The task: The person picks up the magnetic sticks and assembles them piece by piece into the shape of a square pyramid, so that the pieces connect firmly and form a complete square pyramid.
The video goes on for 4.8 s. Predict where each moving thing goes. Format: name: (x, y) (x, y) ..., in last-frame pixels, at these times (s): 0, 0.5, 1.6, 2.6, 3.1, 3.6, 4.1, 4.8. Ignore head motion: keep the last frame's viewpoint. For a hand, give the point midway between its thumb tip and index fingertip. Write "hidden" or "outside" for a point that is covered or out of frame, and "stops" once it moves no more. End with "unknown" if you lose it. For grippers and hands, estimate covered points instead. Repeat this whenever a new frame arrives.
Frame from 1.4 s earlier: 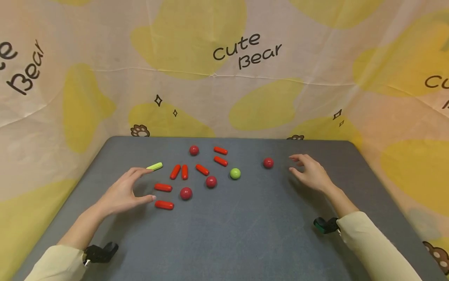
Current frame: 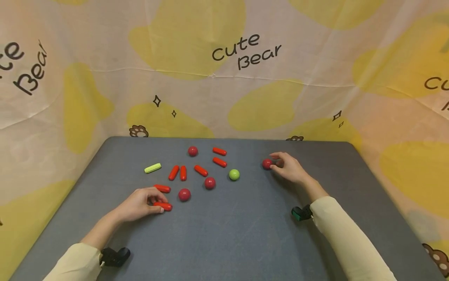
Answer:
red magnetic stick: (163, 206) (160, 202) (177, 185) (218, 184) (231, 190) (233, 192) (235, 192) (240, 190)
red magnetic ball: (267, 164) (268, 164) (266, 165) (264, 178) (257, 186) (249, 190) (248, 190) (254, 189)
left hand: (163, 207) (158, 204) (177, 187) (219, 185) (231, 191) (233, 192) (234, 192) (236, 180)
right hand: (268, 162) (264, 162) (261, 166) (258, 179) (251, 187) (245, 191) (243, 192) (248, 191)

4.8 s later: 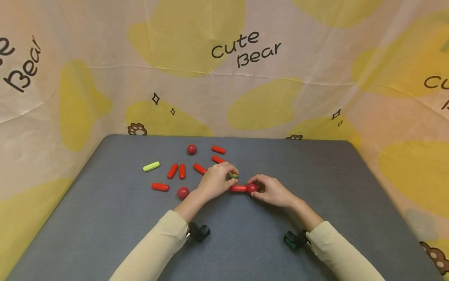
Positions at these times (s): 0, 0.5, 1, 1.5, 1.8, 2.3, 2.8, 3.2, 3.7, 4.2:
red magnetic ball: (253, 188) (256, 189) (257, 189) (257, 188) (258, 188) (257, 188) (257, 190) (256, 198) (254, 200) (251, 202)
green magnetic ball: (234, 175) (234, 172) (235, 174) (235, 175) (231, 180) (229, 188) (230, 187) (233, 181) (238, 178) (239, 177)
left hand: (235, 178) (236, 170) (237, 174) (237, 174) (233, 179) (230, 188) (230, 185) (233, 180) (236, 176) (236, 176)

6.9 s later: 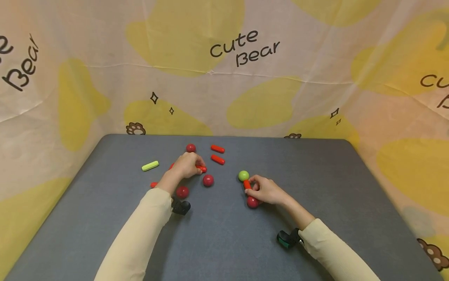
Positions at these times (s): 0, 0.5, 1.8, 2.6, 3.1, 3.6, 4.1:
red magnetic stick: (201, 169) (206, 165) (233, 172) (234, 174) stops
left hand: (201, 170) (206, 166) (233, 173) (234, 176) (236, 176) (236, 176) (226, 170)
right hand: (244, 188) (244, 187) (245, 187) (246, 183) (245, 176) stops

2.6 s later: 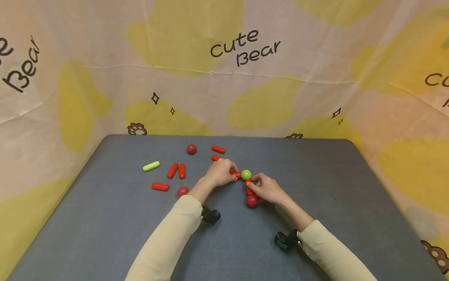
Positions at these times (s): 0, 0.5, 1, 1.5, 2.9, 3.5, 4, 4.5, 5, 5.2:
green magnetic ball: (246, 175) (247, 175) (248, 175) (248, 175) (249, 176) (248, 176) (249, 176) (248, 176) (254, 180) (254, 182)
red magnetic ball: hidden hidden hidden hidden (212, 177) (220, 176) (222, 176) (222, 176) (228, 175) (231, 173)
left hand: (235, 176) (236, 177) (236, 177) (226, 170) (213, 178) (222, 176) (223, 176) (224, 177) (224, 177) (227, 184)
right hand: (247, 184) (246, 176) (246, 176) (246, 177) (246, 177) (246, 177) (247, 177) (244, 174) (250, 179) (251, 181)

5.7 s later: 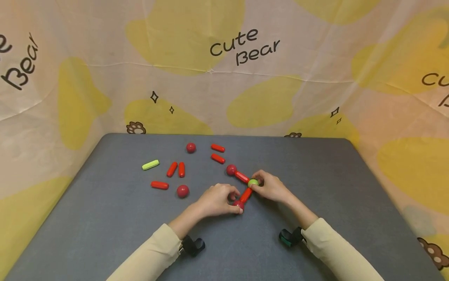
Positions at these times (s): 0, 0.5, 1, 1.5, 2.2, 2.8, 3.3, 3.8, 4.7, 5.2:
red magnetic stick: (246, 195) (244, 198) (238, 199) stops
red magnetic ball: (238, 206) (232, 204) (224, 201) (221, 197) stops
green magnetic ball: (253, 184) (253, 189) (252, 196) (250, 198) stops
red magnetic stick: (242, 177) (244, 179) (247, 181) stops
red magnetic ball: (232, 170) (236, 170) (244, 172) (247, 172) stops
red magnetic stick: (218, 158) (218, 158) (218, 158) (218, 158) (218, 158) (218, 158) (219, 158) (219, 163) (228, 170) (233, 172)
left hand: (238, 205) (233, 204) (226, 201) (222, 198) (223, 186) (221, 157) (220, 158) (219, 163) (227, 170) (233, 173)

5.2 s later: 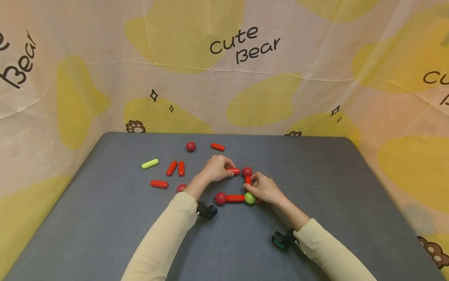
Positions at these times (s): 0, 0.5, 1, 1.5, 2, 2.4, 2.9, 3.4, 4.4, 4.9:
red magnetic ball: (181, 189) (181, 189) (181, 189) (181, 189) (181, 189) (181, 189) (181, 189) (181, 189) (184, 189) (198, 180)
left hand: (233, 172) (234, 172) (234, 173) (235, 172) (234, 172) (234, 173) (224, 168) (200, 174) (184, 189) (198, 179)
right hand: (245, 185) (245, 185) (245, 184) (246, 173) stops

